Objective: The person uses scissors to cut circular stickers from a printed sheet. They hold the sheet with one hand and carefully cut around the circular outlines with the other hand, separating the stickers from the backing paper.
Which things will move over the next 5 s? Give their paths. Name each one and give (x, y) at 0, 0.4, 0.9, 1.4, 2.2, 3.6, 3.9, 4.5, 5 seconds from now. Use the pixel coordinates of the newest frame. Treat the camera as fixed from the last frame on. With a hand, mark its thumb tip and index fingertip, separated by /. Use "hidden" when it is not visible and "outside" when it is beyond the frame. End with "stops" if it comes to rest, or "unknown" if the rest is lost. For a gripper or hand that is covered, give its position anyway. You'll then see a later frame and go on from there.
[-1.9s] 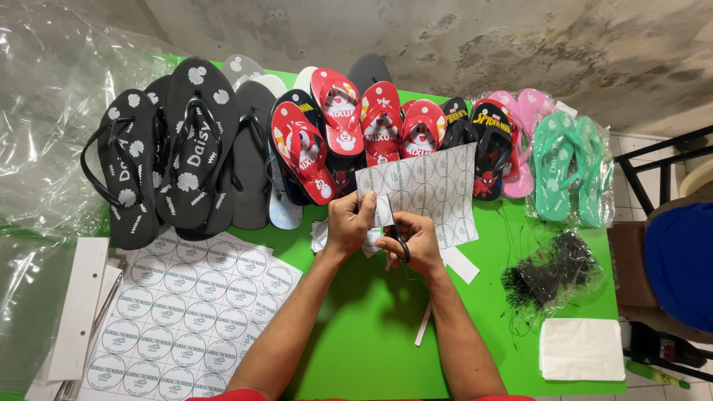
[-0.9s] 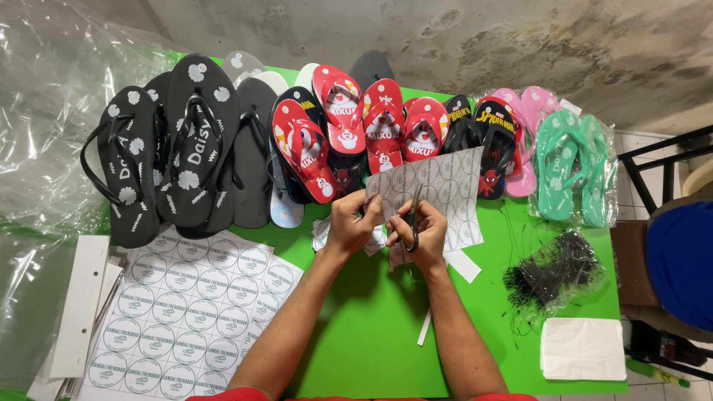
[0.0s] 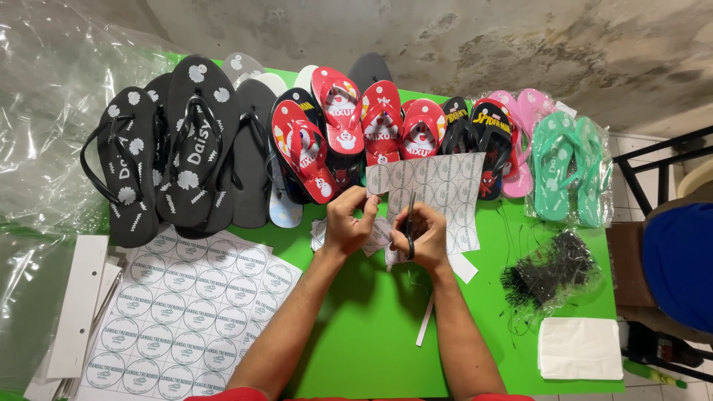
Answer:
black-handled scissors: (409, 226) (406, 230) (393, 235) stops
left hand: (373, 194)/(376, 205) (376, 194)/(374, 185) (374, 193)/(368, 182) (375, 194)/(367, 181) (377, 196)/(370, 183) (376, 196)/(368, 183) (376, 198)/(368, 185) (375, 197)/(367, 184) (377, 197)/(374, 190)
right hand: (385, 233)/(396, 220) (382, 234)/(392, 221) (379, 253)/(380, 245) (377, 244)/(377, 235) stops

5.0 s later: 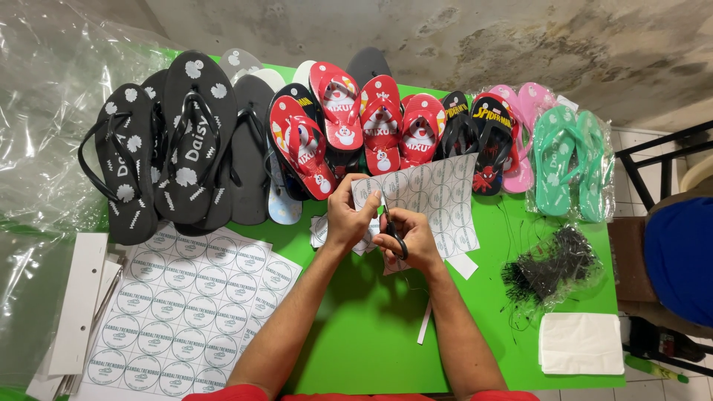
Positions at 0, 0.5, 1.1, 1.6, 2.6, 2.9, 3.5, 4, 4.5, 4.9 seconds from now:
left hand: (375, 193)/(373, 186) (374, 191)/(372, 206) (375, 191)/(370, 208) stops

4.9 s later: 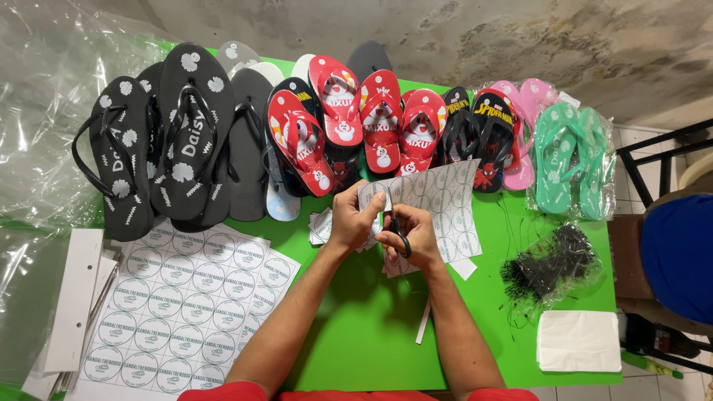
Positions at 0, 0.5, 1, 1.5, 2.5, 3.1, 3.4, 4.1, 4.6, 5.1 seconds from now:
left hand: (381, 195)/(374, 209) (383, 196)/(376, 211) (381, 196)/(379, 200) stops

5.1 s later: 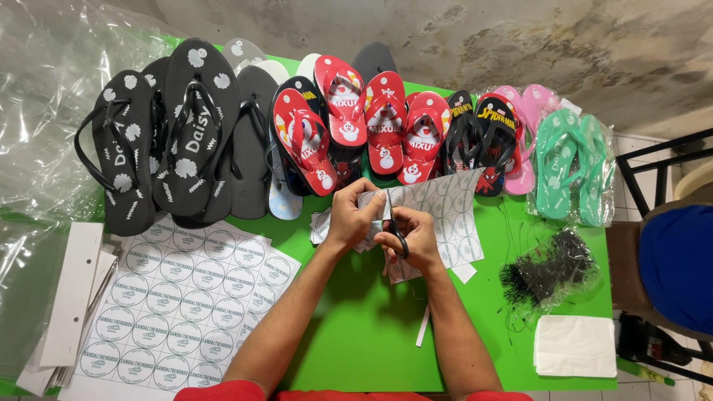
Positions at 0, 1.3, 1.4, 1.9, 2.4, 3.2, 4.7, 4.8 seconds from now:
black-handled scissors: (393, 226) (400, 229) (405, 228) (436, 226) (461, 211) (445, 203) stops
printed sticker sheet: (435, 222) (431, 230) (431, 232) (435, 237) (406, 160) (386, 147) (402, 117) (396, 115)
left hand: (380, 194)/(381, 198) (382, 198)/(393, 192) (384, 202)/(392, 195) (394, 212)/(395, 208) (338, 176)/(338, 170) (390, 197)/(388, 193) (416, 172)/(412, 171) (412, 170)/(409, 169)
right hand: (374, 236)/(383, 229) (386, 244)/(388, 231) (393, 242)/(393, 230) (437, 236)/(423, 224) (453, 194)/(468, 199) (421, 197)/(436, 190) (434, 196)/(441, 191) (427, 201)/(431, 194)

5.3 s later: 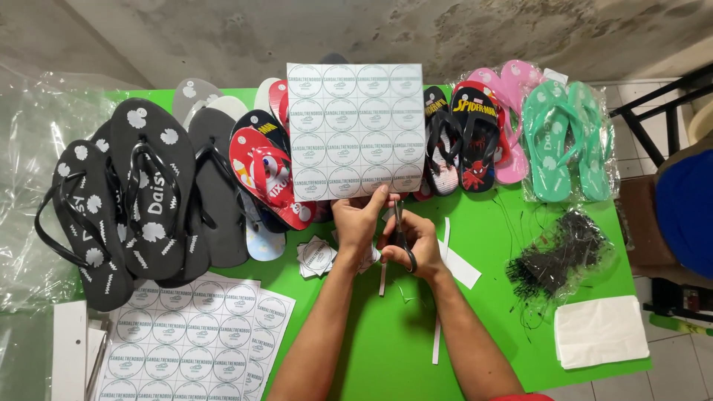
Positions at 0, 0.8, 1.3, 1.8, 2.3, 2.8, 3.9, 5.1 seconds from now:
printed sticker sheet: (356, 131) (361, 144) stops
left hand: (387, 187)/(387, 187) (396, 213)/(383, 206) (400, 185)/(389, 200) (399, 201)/(395, 212) (400, 201)/(396, 215) (400, 202)/(398, 220) (397, 202)/(395, 213) (391, 212)/(379, 208)
right hand: (379, 254)/(385, 235) (382, 240)/(388, 230) (380, 238)/(388, 229) (383, 237)/(390, 226) (383, 236)/(391, 227) (384, 237)/(391, 226) (382, 233)/(389, 224) (383, 237)/(395, 217)

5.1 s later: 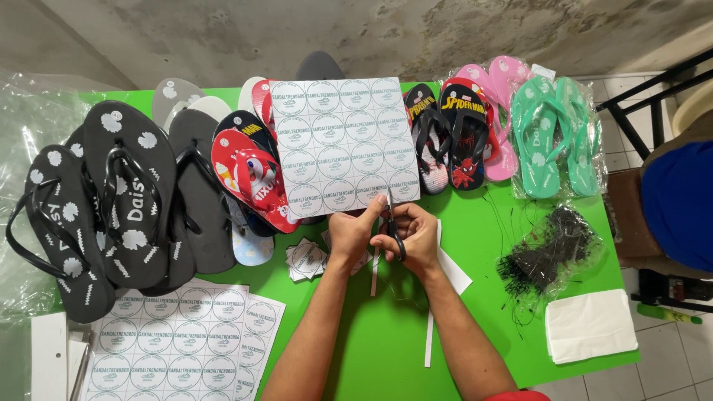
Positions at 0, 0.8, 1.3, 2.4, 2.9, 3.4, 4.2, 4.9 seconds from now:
left hand: (381, 212)/(369, 208) (384, 209)/(376, 217) (384, 210)/(375, 220) (392, 203)/(379, 216) (384, 211)/(371, 216) (383, 212)/(369, 218) (382, 217)/(367, 219) (380, 221)/(368, 220)
right hand: (373, 239)/(384, 217) (371, 240)/(380, 218) (371, 239)/(379, 218) (371, 240)/(381, 218) (370, 239)/(389, 203) (373, 239)/(387, 208) stops

